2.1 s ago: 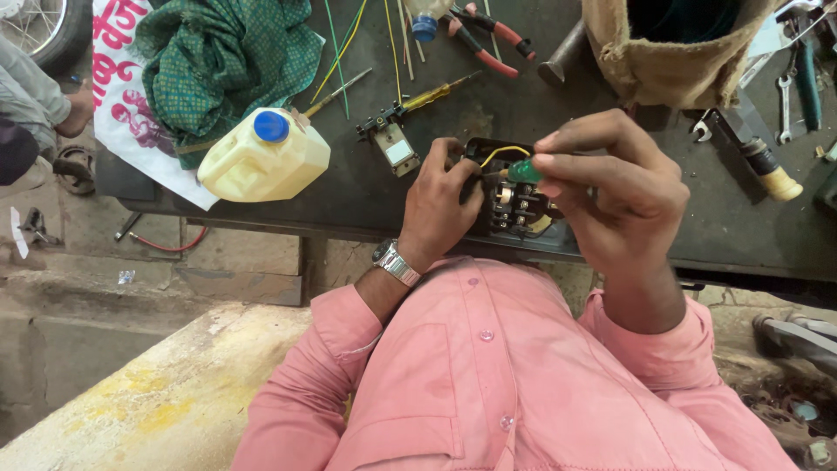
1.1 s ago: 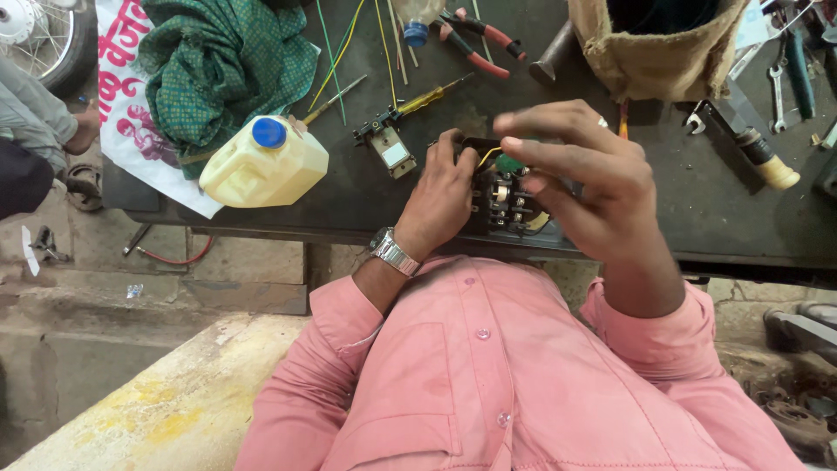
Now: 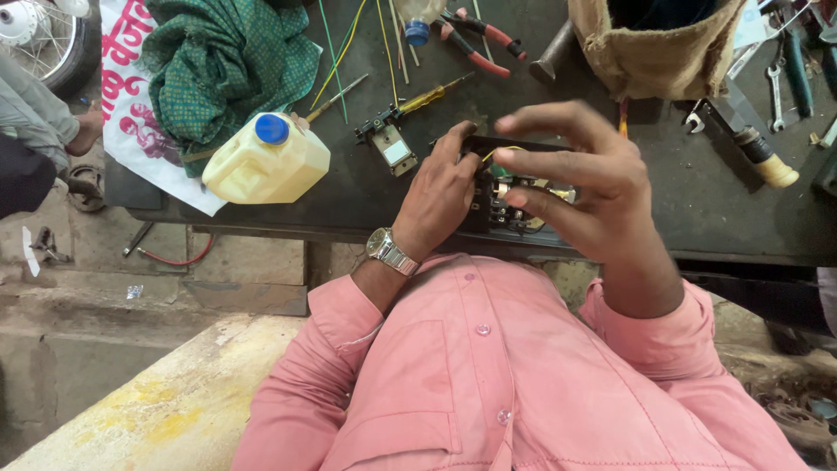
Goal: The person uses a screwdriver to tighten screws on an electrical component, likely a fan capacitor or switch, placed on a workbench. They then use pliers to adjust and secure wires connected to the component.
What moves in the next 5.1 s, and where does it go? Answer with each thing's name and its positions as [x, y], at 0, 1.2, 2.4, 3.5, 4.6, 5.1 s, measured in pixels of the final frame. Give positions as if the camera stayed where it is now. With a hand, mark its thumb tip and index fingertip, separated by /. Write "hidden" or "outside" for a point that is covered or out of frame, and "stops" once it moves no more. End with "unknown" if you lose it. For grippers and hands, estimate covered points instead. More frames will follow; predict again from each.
green-handled screwdriver: [501, 170] [498, 172] [523, 161] [510, 164] [501, 175] [500, 162]
right hand: [510, 194]/[509, 155] [495, 193]/[498, 153] [487, 165]/[525, 122] [471, 164]/[510, 128] [500, 191]/[493, 157] [497, 203]/[497, 169]

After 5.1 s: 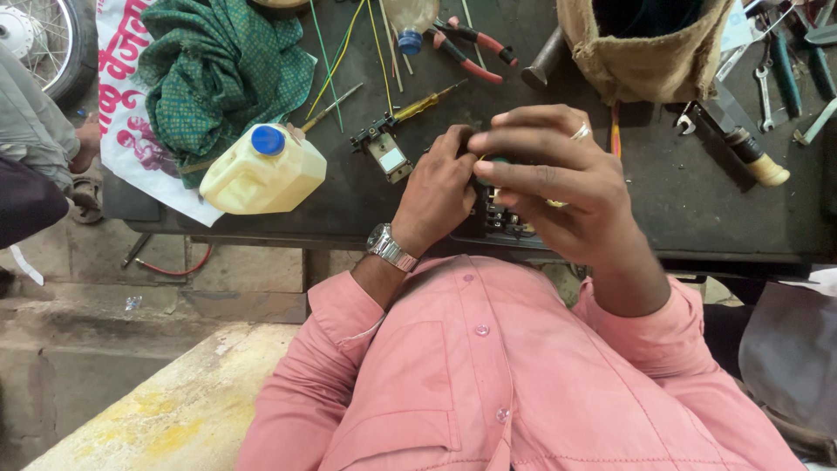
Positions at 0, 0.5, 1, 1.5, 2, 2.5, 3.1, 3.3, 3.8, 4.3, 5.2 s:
green-handled screwdriver: [493, 164] [489, 175] [489, 174] [496, 169] [507, 166] [583, 147] [537, 176] [544, 174] [571, 176] [588, 186] [646, 147]
short bent yellow wire: [491, 153] [491, 153] [491, 153] [491, 153] [491, 153] [491, 153] [488, 124] [481, 124] [477, 98] [493, 73] [493, 73]
left hand: [469, 183]/[476, 160] [467, 185]/[471, 165] [469, 185]/[474, 163] [468, 186]/[470, 168] [468, 186]/[470, 172] [474, 181]/[474, 169] [485, 188]/[488, 168] [485, 189]/[485, 171] [464, 133]/[464, 125] [424, 150]/[419, 138] [447, 212]/[447, 200]
right hand: [492, 205]/[490, 171] [488, 188]/[490, 157] [496, 194]/[490, 160] [498, 169]/[496, 141] [510, 168]/[514, 138] [652, 139]/[645, 99] [495, 187]/[500, 163] [504, 179]/[505, 164] [533, 173]/[533, 163] [546, 180]/[547, 166] [612, 119]/[607, 104]

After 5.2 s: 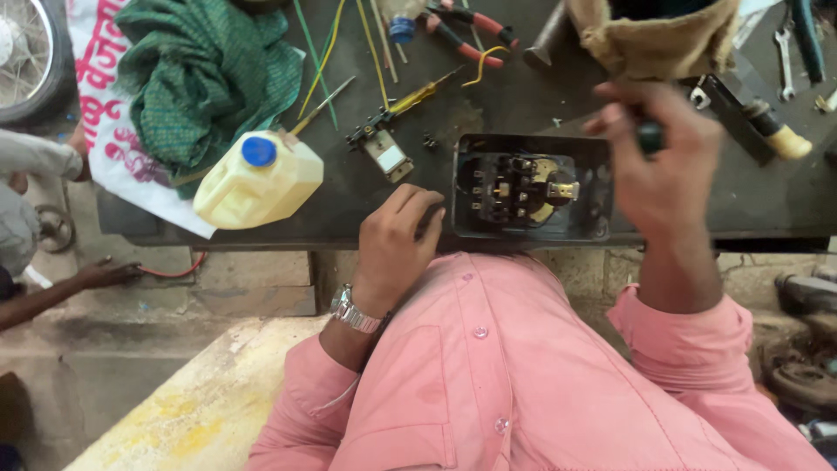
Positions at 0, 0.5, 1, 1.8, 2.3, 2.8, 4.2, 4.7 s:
green-handled screwdriver: [646, 136] [756, 177] [727, 157] [668, 157] [658, 172] stops
red and black pliers: [449, 25] [449, 25] [449, 25] [449, 25] [431, 21] [472, 2] [536, 227] [523, 240]
left hand: [440, 212]/[438, 200] [463, 205]/[465, 191] [469, 163]/[469, 154] [530, 169]/[549, 159] [506, 191]/[519, 179] [500, 194]/[509, 182] [533, 197]/[536, 188] [538, 215]/[547, 207]
right hand: [610, 105]/[603, 89] [836, 146]/[816, 135] [754, 181]/[759, 165] [664, 165]/[674, 153] [441, 54]/outside [486, 54]/[501, 8] [544, 255]/[536, 231] [528, 271]/[527, 246]

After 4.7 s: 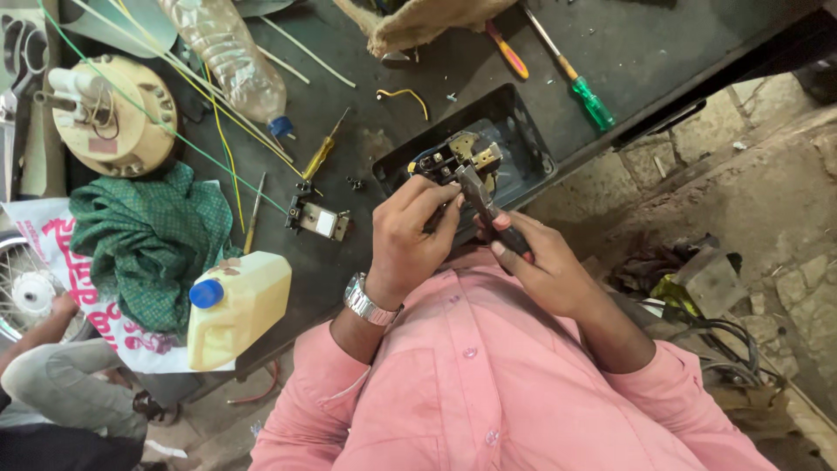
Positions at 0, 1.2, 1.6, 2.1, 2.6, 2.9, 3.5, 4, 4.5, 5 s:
red and black pliers: [488, 212] [505, 221] [483, 214] [487, 206] [485, 205] [487, 206] [494, 211] [491, 218] [493, 211] [497, 205]
right hand: [494, 243]/[482, 221] [511, 240]/[512, 208] [491, 239]/[477, 219] [488, 234]/[485, 183] [489, 234]/[486, 193] [497, 239]/[479, 207] [498, 235]/[496, 185] [500, 245]/[483, 230] [500, 239]/[498, 202] [493, 236]/[490, 216]

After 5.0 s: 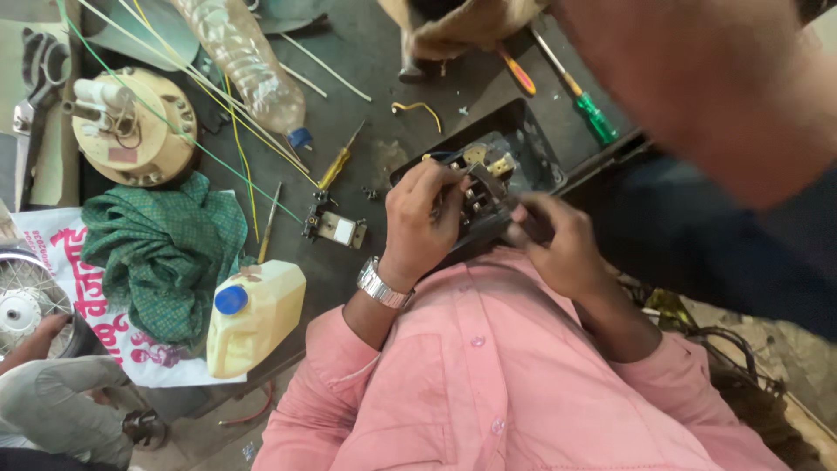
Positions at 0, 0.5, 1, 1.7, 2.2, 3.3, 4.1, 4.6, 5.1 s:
red and black pliers: [507, 205] [548, 181] [580, 177] [578, 183] [492, 201] [487, 195] [495, 193] [480, 185] [478, 183]
left hand: [460, 187]/[458, 183] [451, 182]/[452, 173] [448, 183]/[444, 175] [455, 182]/[452, 174] [471, 182]/[468, 175] [469, 183]/[463, 179] [463, 178]/[461, 167] [457, 170]/[456, 164] [455, 169]/[455, 165]
right hand: [505, 237]/[501, 218] [555, 201]/[535, 191] [585, 200]/[565, 192] [572, 221]/[548, 197] [492, 230]/[479, 204] [490, 218]/[485, 183] [494, 221]/[490, 182] [483, 213]/[481, 160] [482, 210]/[479, 156]

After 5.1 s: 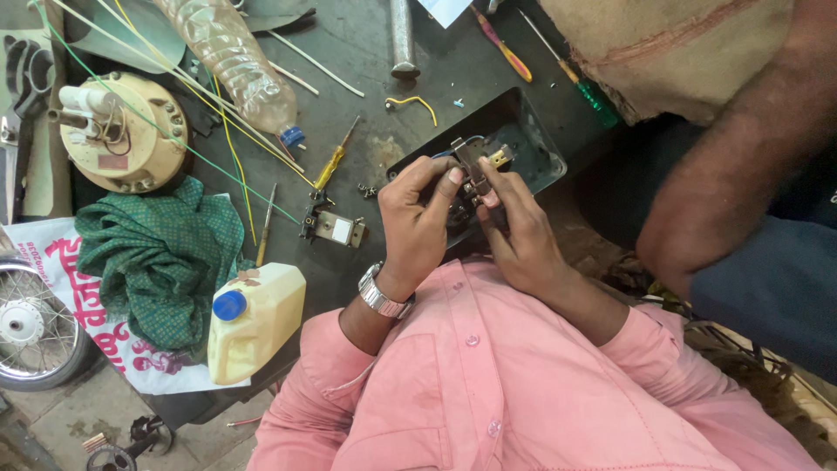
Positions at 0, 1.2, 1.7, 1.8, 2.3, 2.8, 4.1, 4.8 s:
red and black pliers: [480, 184] [495, 193] [484, 185] [486, 184] [479, 177] [487, 178] [544, 192] [482, 206]
pale yellow jug with blue cap: [255, 321] [255, 321] [255, 321] [255, 321] [255, 321] [255, 321] [285, 308] [437, 263]
left hand: [457, 170]/[457, 166] [467, 186]/[472, 173] [463, 173]/[461, 169] [463, 171]/[463, 167] [455, 166]/[455, 160] [438, 176]/[435, 156] [260, 319]/[198, 329] [364, 270]/[265, 282]
right hand: [484, 212]/[482, 157] [500, 232]/[489, 194] [487, 215]/[484, 164] [487, 208]/[485, 156] [481, 195]/[473, 155] [493, 210]/[478, 190] [543, 220]/[529, 189] [497, 239]/[492, 224]

